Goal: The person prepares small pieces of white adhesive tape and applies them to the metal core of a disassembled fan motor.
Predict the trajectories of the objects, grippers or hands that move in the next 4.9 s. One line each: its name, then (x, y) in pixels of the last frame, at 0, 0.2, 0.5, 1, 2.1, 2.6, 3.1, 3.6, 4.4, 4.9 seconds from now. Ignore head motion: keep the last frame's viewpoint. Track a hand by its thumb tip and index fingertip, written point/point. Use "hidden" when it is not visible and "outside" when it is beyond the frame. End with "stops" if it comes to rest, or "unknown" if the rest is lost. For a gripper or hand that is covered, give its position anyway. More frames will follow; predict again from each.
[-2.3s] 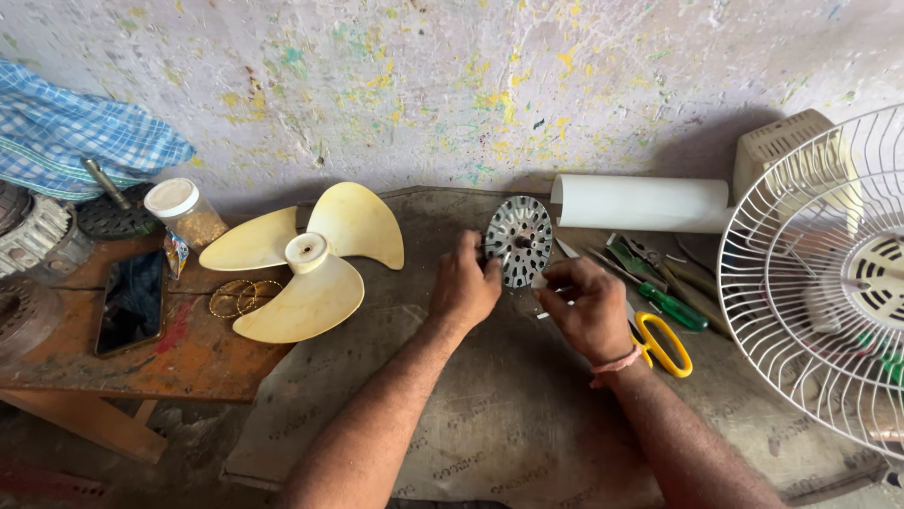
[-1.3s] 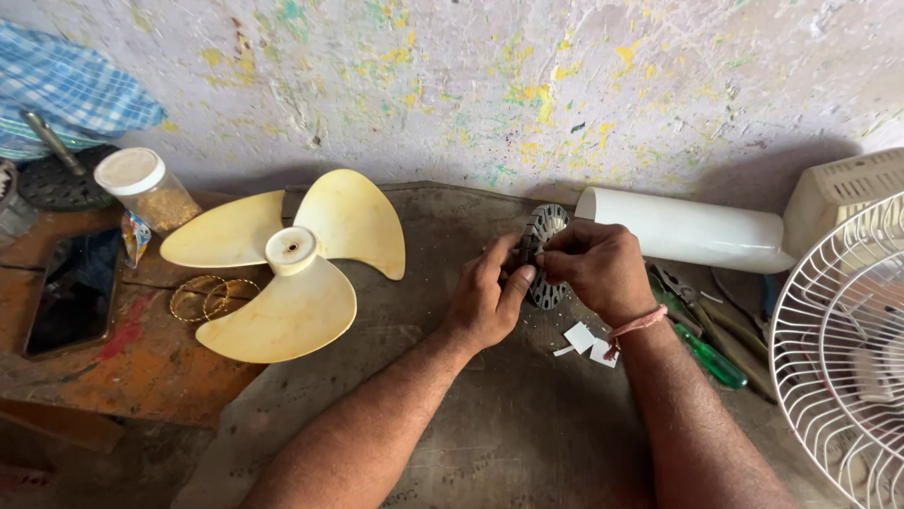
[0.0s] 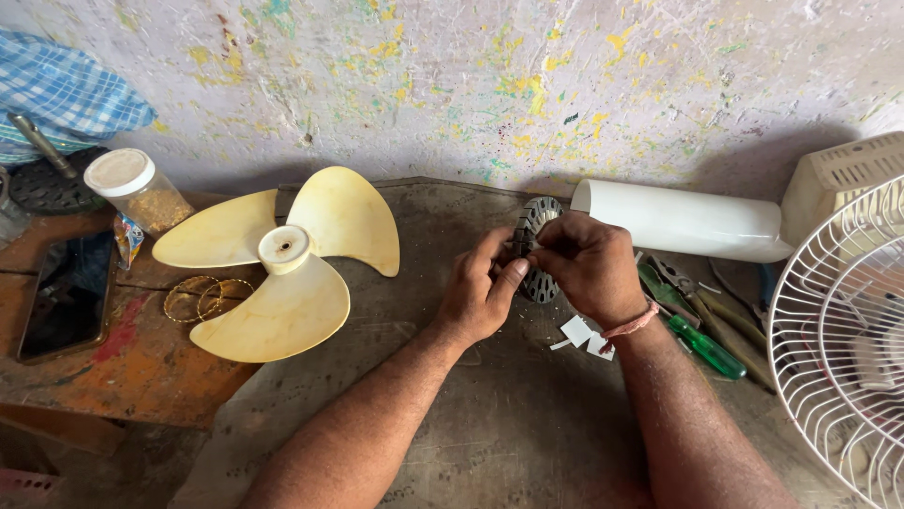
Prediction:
round slotted metal motor core with shaft: (538, 250) (539, 250) (543, 249) (545, 252) (558, 243) (554, 242) (550, 238) (546, 235) (549, 238) (552, 241)
left hand: (525, 262)/(520, 235) (525, 261)/(520, 235) (526, 263)/(519, 229) (528, 264)/(521, 227) (549, 289)/(547, 236) (560, 290)/(540, 242) (555, 287)/(539, 242) (550, 282)/(533, 241) (551, 283)/(532, 245) (553, 289)/(534, 251)
right hand: (533, 255)/(542, 245) (541, 261)/(553, 244) (547, 254)/(550, 241) (544, 256)/(549, 246) (563, 247)/(554, 271) (564, 245)/(550, 268) (563, 244)/(544, 261) (557, 243)/(543, 261) (557, 250)/(559, 245) (561, 256)/(564, 249)

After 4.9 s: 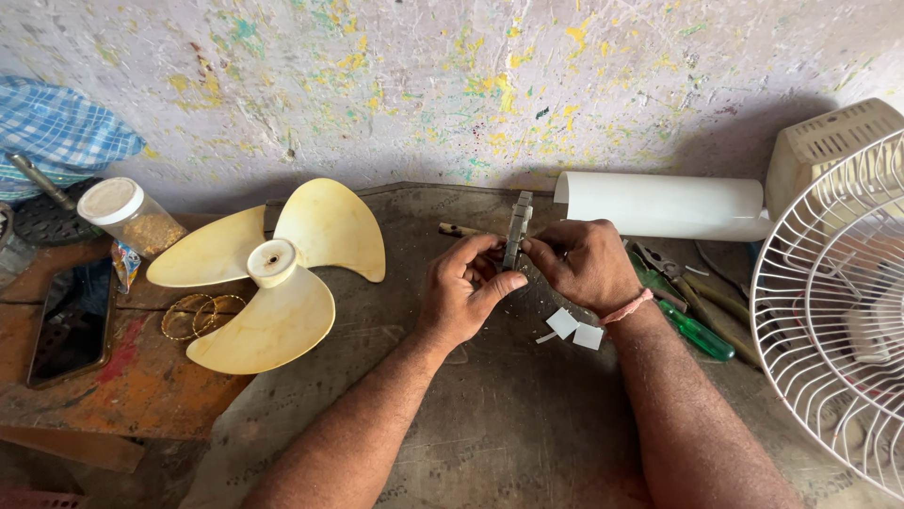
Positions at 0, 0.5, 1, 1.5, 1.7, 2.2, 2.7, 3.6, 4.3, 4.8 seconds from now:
small white tape piece: (588, 335) (588, 335) (588, 335) (588, 335) (588, 335) (588, 335) (588, 335) (569, 364) (569, 375) (567, 377)
left hand: (523, 279)/(504, 243) (516, 268)/(494, 248) (516, 269)/(491, 259) (511, 277)/(486, 220) (513, 278)/(484, 219) (516, 274)/(486, 228) (499, 261)/(473, 226) (560, 362)/(558, 333) (559, 384)/(557, 346) (555, 384)/(550, 366)
right hand: (528, 246)/(532, 239) (527, 248)/(534, 245) (519, 245)/(522, 232) (526, 238)/(536, 232) (530, 236)/(538, 230) (554, 220)/(552, 212) (573, 275)/(584, 266) (580, 369)/(577, 362) (581, 388)/(568, 372) (578, 393)/(567, 374)

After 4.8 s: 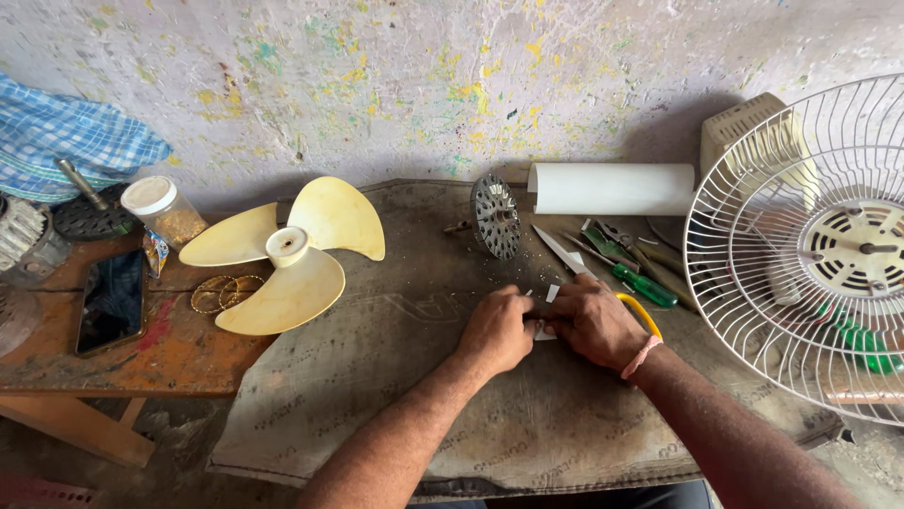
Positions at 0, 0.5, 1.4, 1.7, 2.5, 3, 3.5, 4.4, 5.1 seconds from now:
yellow-handled scissors: (590, 277) (590, 277) (590, 277) (598, 300) (644, 343) (662, 339) stops
left hand: (533, 325)/(528, 312) (534, 325)/(530, 324) (527, 338)/(529, 331) (535, 338)/(531, 328) (547, 340)/(531, 332) (540, 344)/(534, 338) (545, 342)/(536, 337) (519, 322)/(533, 291) (517, 336)/(536, 297)
right hand: (551, 328)/(541, 314) (551, 329)/(550, 321) (568, 299)/(560, 296) (573, 270)/(573, 247) (589, 310)/(589, 315) (563, 321)/(574, 319) (571, 322)/(574, 320) (576, 336)/(552, 320) (573, 334)/(550, 319)

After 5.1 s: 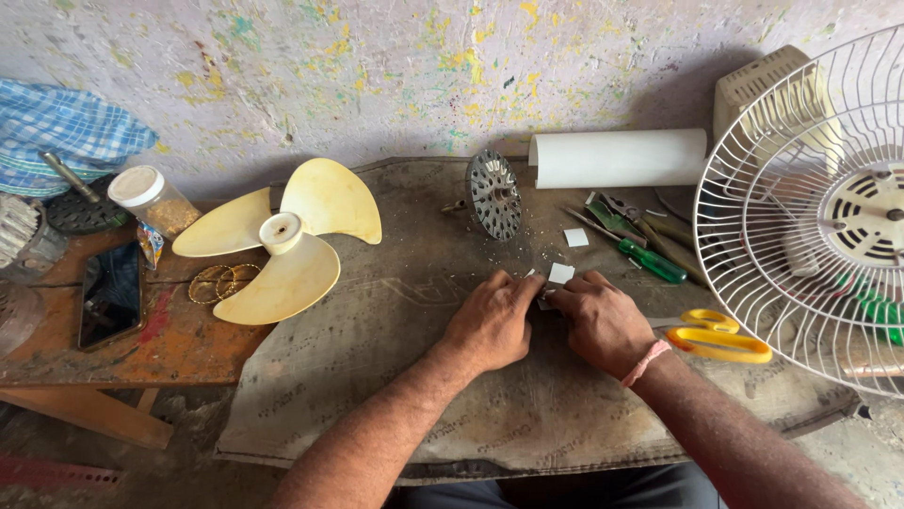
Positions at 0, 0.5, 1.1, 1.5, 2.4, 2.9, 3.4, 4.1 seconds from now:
yellow-handled scissors: (661, 324) (661, 324) (642, 305) (602, 264) (623, 262) stops
small white tape piece: (545, 298) (548, 300) (542, 298) (541, 296) (461, 163) (471, 173) stops
left hand: (515, 318)/(535, 277) (515, 319)/(534, 290) (534, 308)/(531, 282) (537, 300)/(536, 285) (455, 157)/(452, 150) (465, 173)/(459, 173) (468, 178)/(461, 181) (468, 180)/(460, 186)
right hand: (574, 314)/(549, 299) (587, 339)/(558, 315) (600, 245)/(592, 237) (564, 217)/(560, 201) (561, 292)/(558, 269) (558, 287)/(557, 269) (557, 287)/(558, 269) (629, 279)/(628, 269)

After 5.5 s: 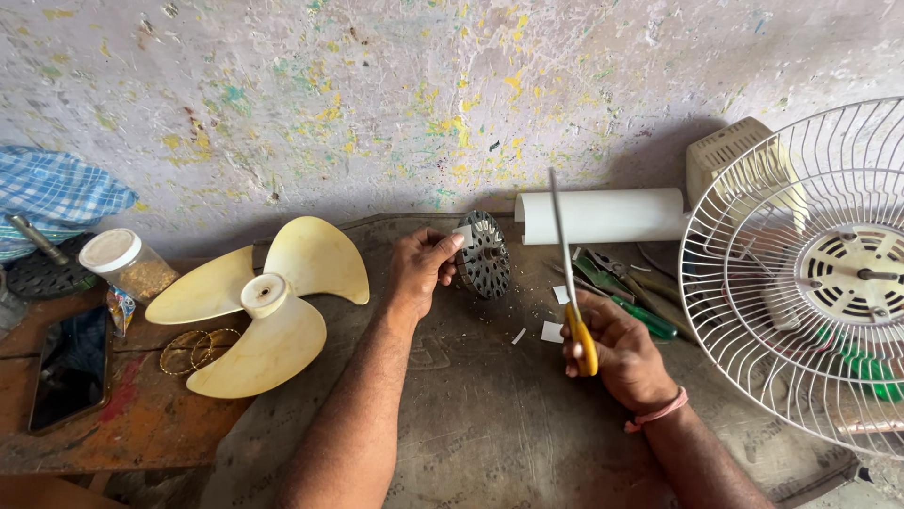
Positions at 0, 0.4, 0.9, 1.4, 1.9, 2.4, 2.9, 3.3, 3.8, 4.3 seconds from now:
yellow-handled scissors: (571, 294) (554, 293) stops
small white tape piece: (463, 236) (460, 237) (481, 202) (507, 190) stops
left hand: (458, 241)/(451, 248) (455, 240)/(448, 247) (481, 205)/(474, 211) (505, 195)/(504, 182) (510, 195)/(507, 182) stops

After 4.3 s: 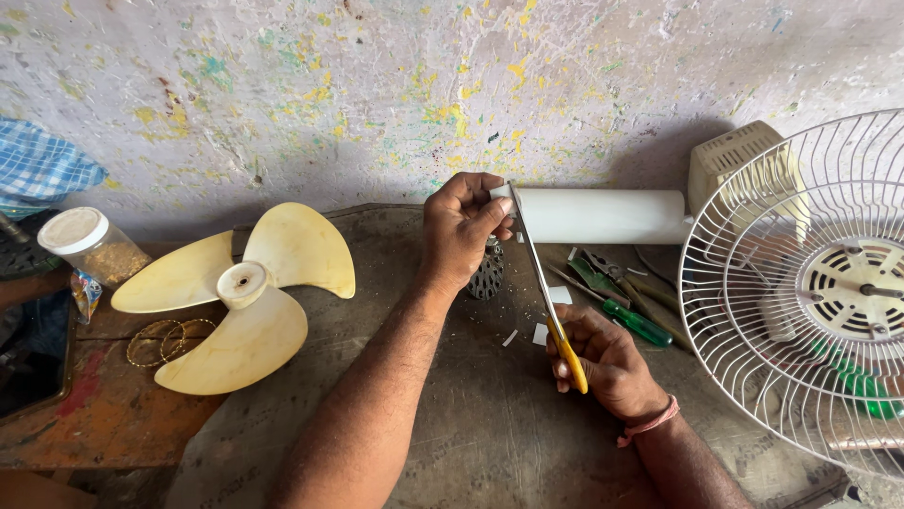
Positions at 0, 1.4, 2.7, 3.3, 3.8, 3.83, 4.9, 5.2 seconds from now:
small white tape piece: (501, 194) (453, 225) (491, 196) (503, 198) stops
left hand: (505, 200)/(501, 187) (452, 223)/(446, 227) (487, 200)/(485, 175) (505, 205)/(502, 189) stops

